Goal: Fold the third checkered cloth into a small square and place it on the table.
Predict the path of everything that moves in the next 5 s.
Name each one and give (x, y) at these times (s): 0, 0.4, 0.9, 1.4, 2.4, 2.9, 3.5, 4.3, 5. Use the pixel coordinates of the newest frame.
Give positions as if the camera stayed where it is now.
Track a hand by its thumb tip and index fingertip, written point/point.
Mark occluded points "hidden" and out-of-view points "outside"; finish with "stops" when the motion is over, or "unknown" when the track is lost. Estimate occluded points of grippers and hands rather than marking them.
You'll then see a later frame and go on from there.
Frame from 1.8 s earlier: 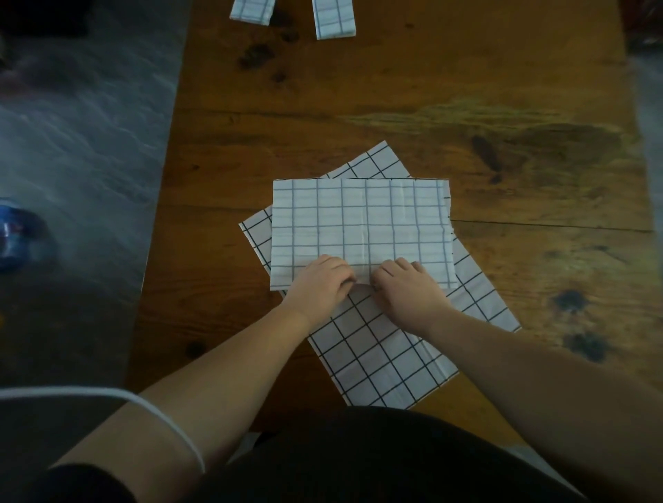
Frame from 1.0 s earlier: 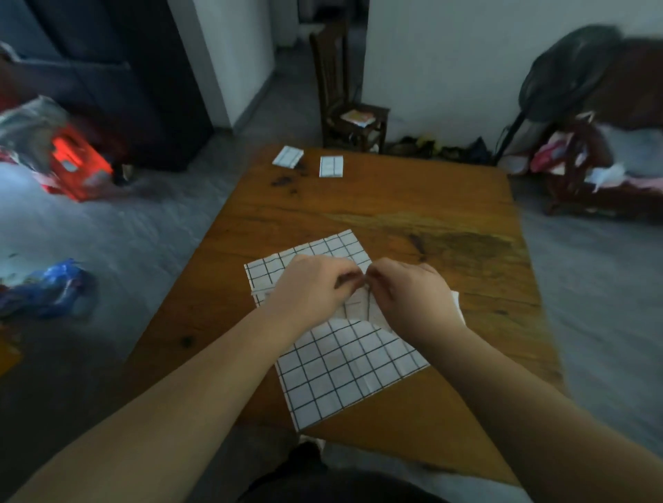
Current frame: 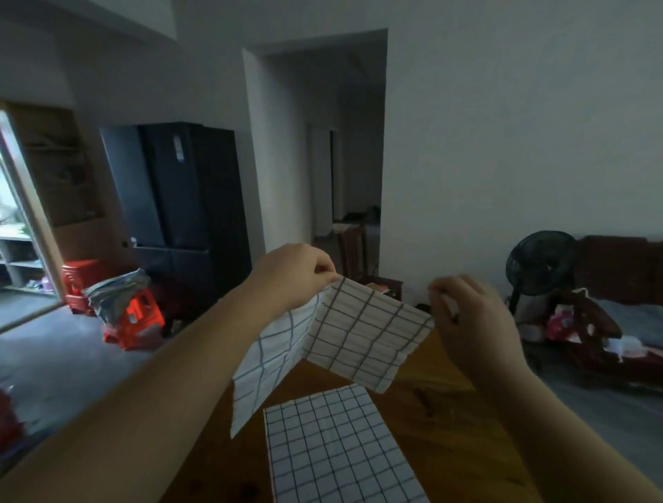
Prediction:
white cloth with blue-gray checks: (329, 327) (352, 330) (391, 296) (406, 327) (389, 355) (401, 363) (420, 374) (379, 346) (413, 377)
left hand: (340, 272)/(336, 276) (364, 272)/(362, 273) (319, 293)/(320, 293) (330, 289)/(336, 279) (395, 276)/(397, 278) (404, 277)/(410, 280) (421, 287)/(425, 291) (382, 268)/(387, 273) (414, 290)/(417, 294)
right hand: (434, 297)/(428, 289) (375, 275)/(372, 283) (414, 258)/(409, 266) (402, 267)/(399, 272) (431, 301)/(428, 303) (435, 301)/(432, 303) (428, 299)/(424, 305) (458, 300)/(445, 292) (423, 291)/(420, 291)

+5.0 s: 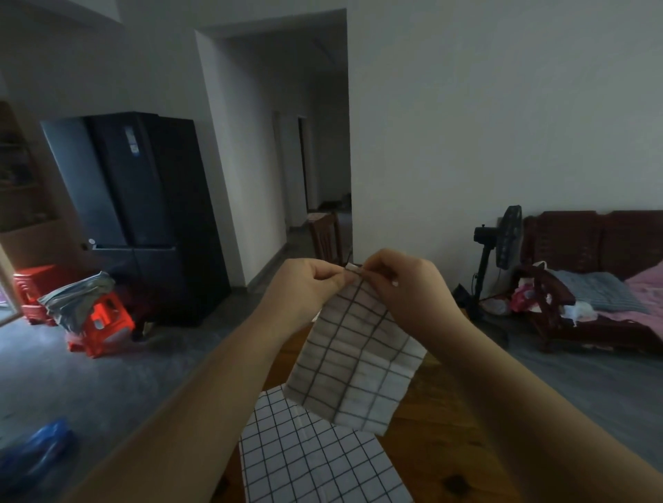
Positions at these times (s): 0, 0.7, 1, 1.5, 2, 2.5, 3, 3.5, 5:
white cloth with blue-gray checks: (355, 356) (371, 346) (374, 331) (369, 328) (386, 349) (351, 344) (353, 355) (355, 343) (375, 365)
left hand: (354, 270)/(358, 274) (333, 310)/(341, 312) (297, 324)/(306, 326) (291, 310)/(302, 307) (314, 319)/(320, 313) (318, 298)/(317, 284) (288, 304)/(291, 301) (298, 304)/(299, 293) (343, 319)/(350, 317)
right hand: (363, 271)/(360, 271) (390, 259)/(383, 265) (408, 258)/(400, 263) (402, 260)/(393, 267) (432, 270)/(420, 278) (395, 299)/(390, 284) (404, 301)/(399, 297) (401, 302)/(400, 303) (397, 315)/(390, 316)

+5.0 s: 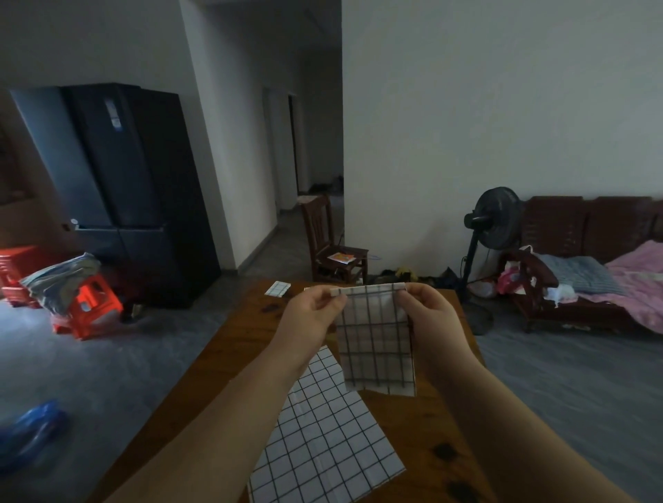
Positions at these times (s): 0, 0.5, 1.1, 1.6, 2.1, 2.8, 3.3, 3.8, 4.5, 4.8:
white cloth with blue-gray checks: (375, 338) (350, 349) (349, 350) (338, 332) (347, 331) (365, 344) (381, 324) (368, 350) (369, 332) (356, 319)
left hand: (343, 294)/(350, 293) (339, 284)/(349, 286) (366, 286)/(365, 287) (335, 264)/(341, 267) (356, 275)/(358, 276) (366, 300)/(368, 300) (322, 305)/(331, 306) (376, 299)/(379, 305) (347, 311)/(356, 307) (338, 293)/(342, 295)
right hand: (397, 290)/(389, 291) (388, 296)/(392, 285) (363, 290)/(363, 292) (383, 294)/(380, 293) (361, 285)/(363, 281) (383, 283)/(382, 285) (415, 270)/(410, 273) (387, 283)/(384, 284) (389, 275)/(386, 276) (403, 266)/(403, 259)

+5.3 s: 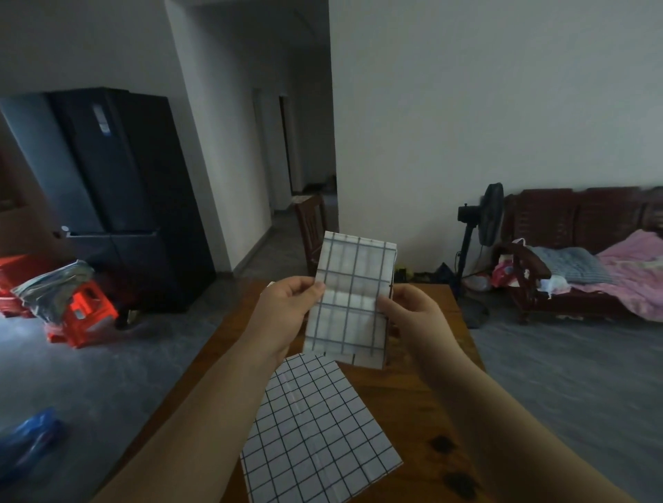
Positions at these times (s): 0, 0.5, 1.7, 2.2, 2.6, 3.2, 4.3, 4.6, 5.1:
white cloth with blue-gray checks: (351, 300) (361, 298) (359, 329) (370, 345) (373, 346) (357, 331) (324, 311) (326, 362) (202, 411)
left hand: (320, 284)/(329, 283) (319, 281)/(334, 277) (336, 293)/(341, 282) (348, 308)/(353, 305) (349, 311)/(351, 308) (339, 292)/(336, 296) (302, 266)/(306, 267) (317, 313)/(321, 317) (189, 358)/(192, 360)
right hand: (379, 298)/(375, 296) (399, 286)/(386, 282) (359, 286)/(356, 289) (370, 294)/(365, 295) (371, 289)/(367, 294) (362, 286)/(357, 293) (373, 307)/(368, 312) (339, 322)/(333, 320) (220, 373)/(220, 387)

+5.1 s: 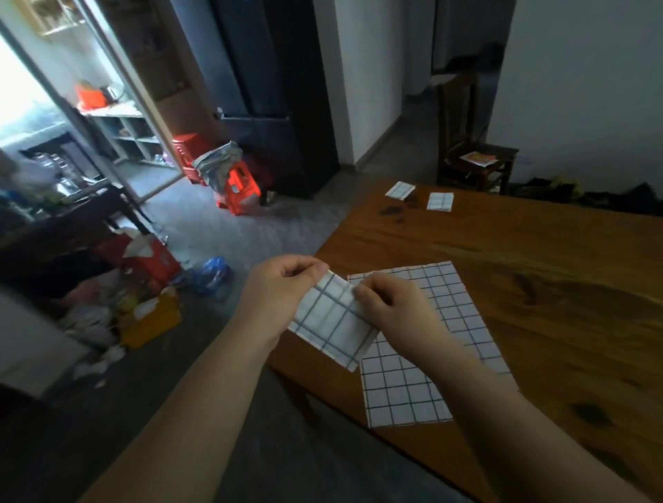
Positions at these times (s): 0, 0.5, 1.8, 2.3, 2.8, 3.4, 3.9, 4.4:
white cloth with blue-gray checks: (334, 319) (41, 356) (34, 212) (144, 165) (209, 132) (308, 104) (365, 95) (418, 88)
left hand: (324, 264)/(327, 266) (57, 312)/(62, 312) (36, 226)/(42, 223) (140, 170)/(146, 172) (206, 133)/(206, 131) (305, 103)/(308, 105) (363, 95)/(366, 95) (421, 89)/(422, 88)
right hand: (353, 286)/(352, 301) (137, 314)/(135, 321) (71, 218)/(68, 222) (163, 169)/(162, 171) (222, 140)/(221, 141) (315, 111)/(313, 111) (369, 101)/(369, 101) (419, 98)/(419, 98)

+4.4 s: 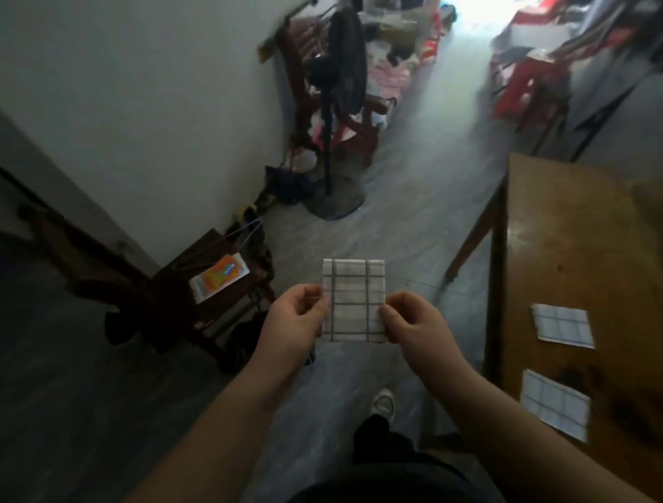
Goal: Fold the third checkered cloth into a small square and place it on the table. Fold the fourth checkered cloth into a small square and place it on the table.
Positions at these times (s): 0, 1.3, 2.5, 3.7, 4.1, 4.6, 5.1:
white cloth with blue-gray checks: (353, 301) (598, 212) (609, 214) hidden hidden hidden hidden
left hand: (328, 296)/(330, 292) (575, 222)/(578, 217) (646, 280)/outside unknown
right hand: (381, 307)/(376, 307) (578, 247)/(585, 246) (637, 313)/outside unknown

